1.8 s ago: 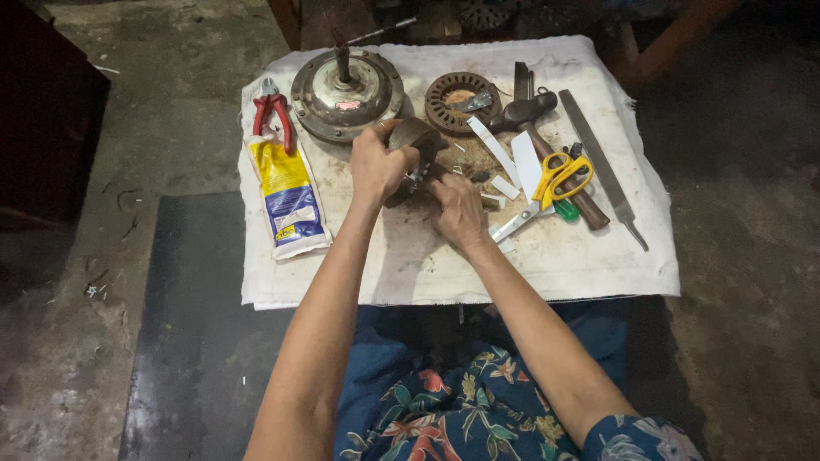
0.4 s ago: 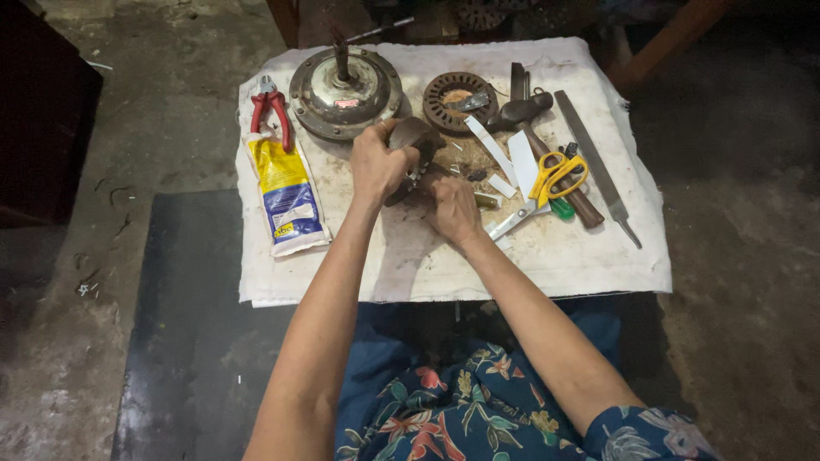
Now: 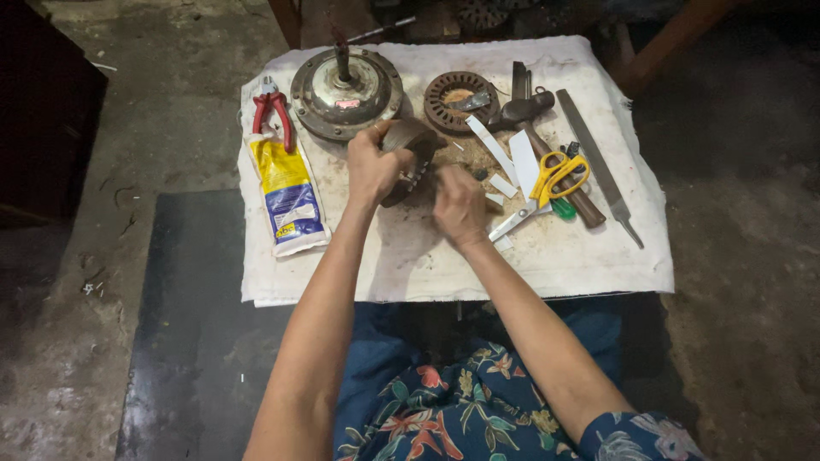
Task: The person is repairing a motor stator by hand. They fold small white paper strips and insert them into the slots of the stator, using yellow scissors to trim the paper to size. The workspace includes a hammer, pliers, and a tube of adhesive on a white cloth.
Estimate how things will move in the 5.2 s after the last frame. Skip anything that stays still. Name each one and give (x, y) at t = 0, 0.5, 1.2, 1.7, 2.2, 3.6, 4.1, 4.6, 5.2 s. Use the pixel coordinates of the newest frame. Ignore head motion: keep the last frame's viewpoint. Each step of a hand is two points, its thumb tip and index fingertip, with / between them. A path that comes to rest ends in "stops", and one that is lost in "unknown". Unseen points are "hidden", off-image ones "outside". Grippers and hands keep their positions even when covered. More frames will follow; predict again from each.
thick metal stator ring: (409, 158) (405, 160) (405, 159) (401, 158) (402, 160) (402, 162) (407, 162) (422, 154) (428, 156)
small olive-handled screwdriver: (492, 205) (492, 205) (492, 205) hidden hidden (470, 169) (454, 161) (463, 163) (473, 171)
left hand: (405, 156)/(400, 123) (398, 162)/(400, 127) (396, 164)/(396, 126) (398, 159)/(394, 125) (397, 160)/(395, 124) (391, 171)/(398, 132) (399, 169)/(401, 133) (439, 147)/(408, 115) (457, 138)/(429, 114)
right hand: (443, 177)/(438, 182) (426, 200)/(431, 197) (431, 201)/(424, 193) (443, 214)/(439, 197) (426, 200)/(426, 199) (473, 175)/(480, 170) (435, 186)/(450, 148) (454, 188)/(472, 153) (475, 191)/(483, 155)

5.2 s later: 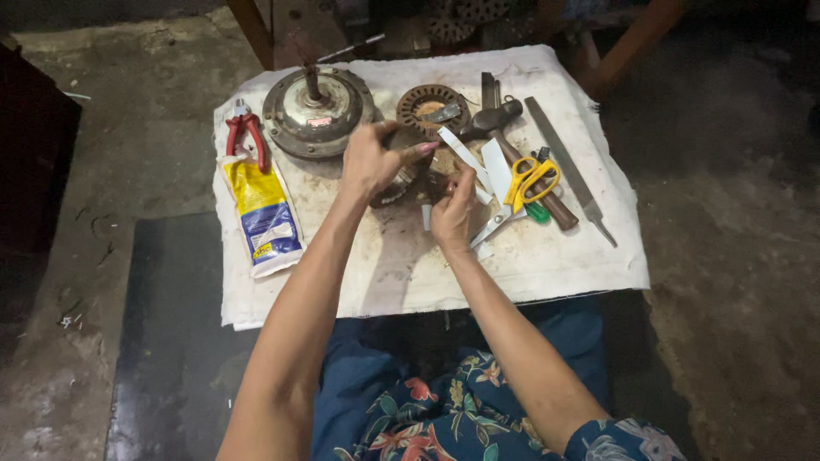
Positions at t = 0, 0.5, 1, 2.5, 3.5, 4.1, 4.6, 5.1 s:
small white paper strip: (427, 218) (427, 218) (427, 218) (424, 208) (410, 216) (407, 223) (406, 215) (409, 213)
left hand: (428, 148)/(400, 126) (433, 154)/(404, 138) (422, 160)/(394, 130) (420, 217)/(412, 205) (408, 223)/(405, 206) (401, 213)/(401, 212) (401, 213)/(405, 216) (403, 212)/(408, 211)
right hand: (451, 198)/(457, 163) (448, 192)/(454, 162) (434, 204)/(435, 204) (426, 207)/(427, 194) (412, 211)/(412, 211) (407, 215)/(411, 215) (411, 215)/(414, 217) (414, 212)/(416, 214)

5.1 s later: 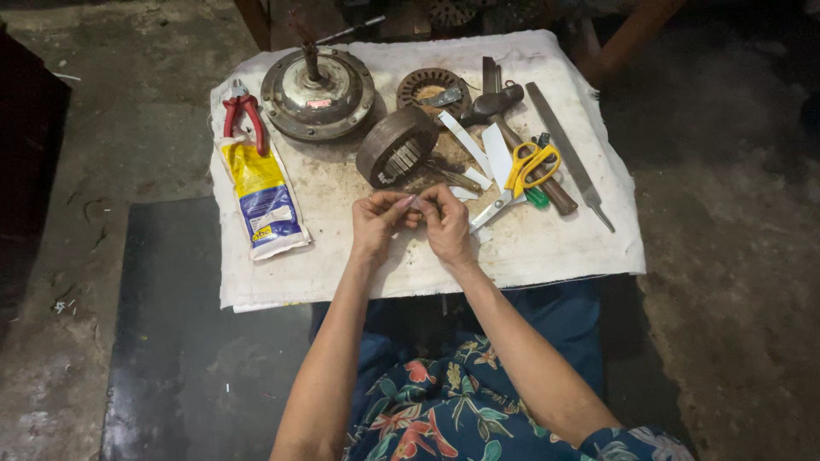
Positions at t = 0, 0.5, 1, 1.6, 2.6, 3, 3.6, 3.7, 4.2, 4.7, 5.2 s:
small white paper strip: (413, 201) (420, 205) (423, 205) (425, 202) (422, 204) (419, 207) (417, 207) (417, 207) (419, 210) (431, 214) (419, 194)
right hand: (418, 200)/(420, 202) (418, 202)/(422, 201) (421, 203)/(420, 201) (418, 204)/(418, 195) (418, 203)/(419, 204) (420, 205)/(421, 205) (417, 205)/(416, 205) (421, 201)/(418, 203) (418, 201)/(419, 197) (419, 200)/(422, 201) (422, 197)/(419, 183)

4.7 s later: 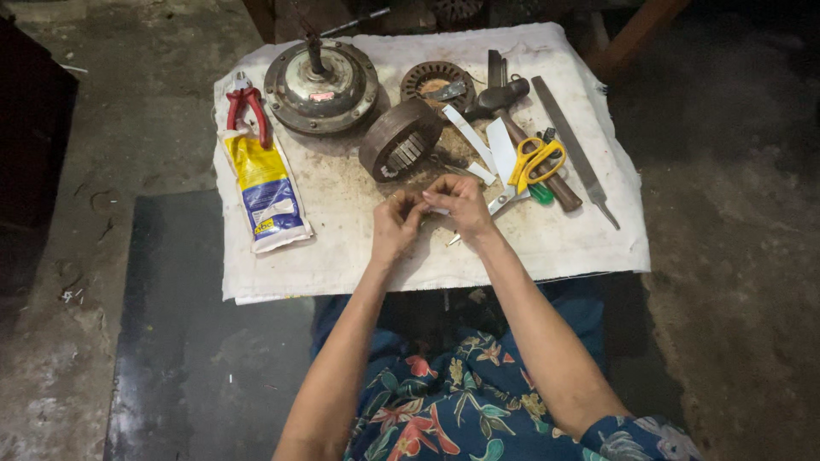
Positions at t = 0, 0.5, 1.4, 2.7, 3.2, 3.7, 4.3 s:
small white paper strip: (437, 210) (425, 190) (415, 197) (418, 203) hidden hidden hidden
left hand: (425, 205)/(422, 204) (417, 194)/(418, 193) (408, 190)/(409, 196) (418, 195)/(416, 198) (408, 200)/(403, 201) (412, 201)/(412, 194) (411, 225)/(415, 201)
right hand: (426, 195)/(428, 196) (429, 192)/(426, 178) (430, 201)/(425, 195) (423, 207)/(425, 204) (419, 211)/(419, 214) (431, 217)/(429, 206) (466, 229)/(465, 219)

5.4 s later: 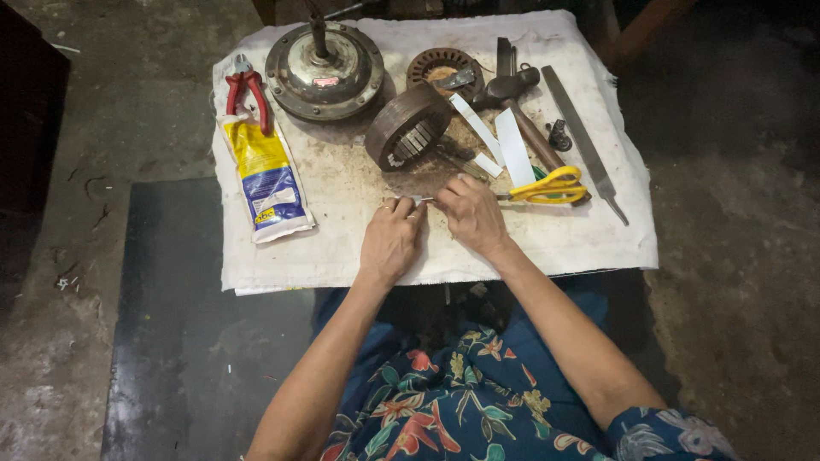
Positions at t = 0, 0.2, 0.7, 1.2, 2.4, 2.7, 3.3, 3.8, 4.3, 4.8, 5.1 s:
left hand: (422, 224)/(424, 206) (420, 224)/(423, 208) (422, 226)/(424, 215) (422, 226)/(424, 211) (422, 225)/(423, 207) (422, 225)/(424, 210) (419, 218)/(417, 204) (409, 230)/(409, 163) (411, 213)/(392, 164) (409, 212)/(395, 164) (412, 211)/(399, 167)

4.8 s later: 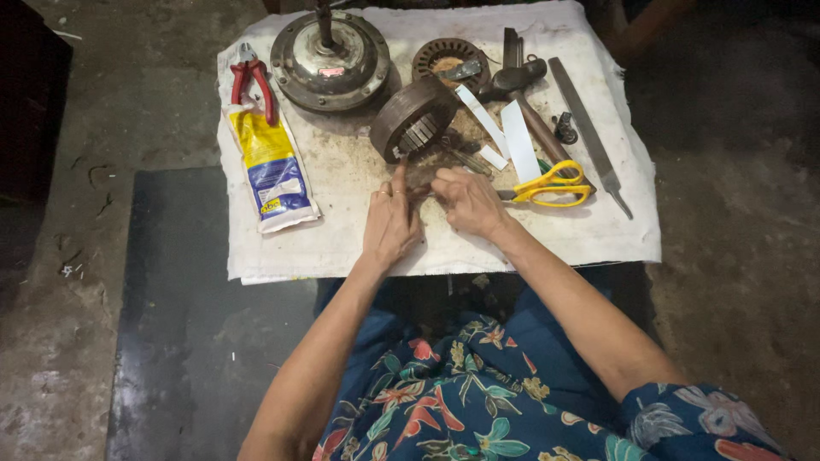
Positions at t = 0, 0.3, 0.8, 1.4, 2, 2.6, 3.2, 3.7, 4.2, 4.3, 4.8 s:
small white paper strip: hidden hidden hidden (410, 191) (423, 187) (428, 190) (431, 195) stops
left hand: (412, 204)/(399, 155) (416, 203)/(403, 159) (417, 205)/(402, 158) (395, 206)/(394, 163) (419, 186)/(418, 178) (420, 186)/(424, 187) (424, 193)/(421, 195) stops
right hand: (447, 199)/(445, 196) (449, 201)/(445, 197) (447, 201)/(445, 199) (419, 197)/(425, 181) (433, 185)/(437, 181) (434, 185)/(438, 180) (436, 188)/(435, 188) (438, 191)/(435, 188) (432, 193)/(429, 192) stops

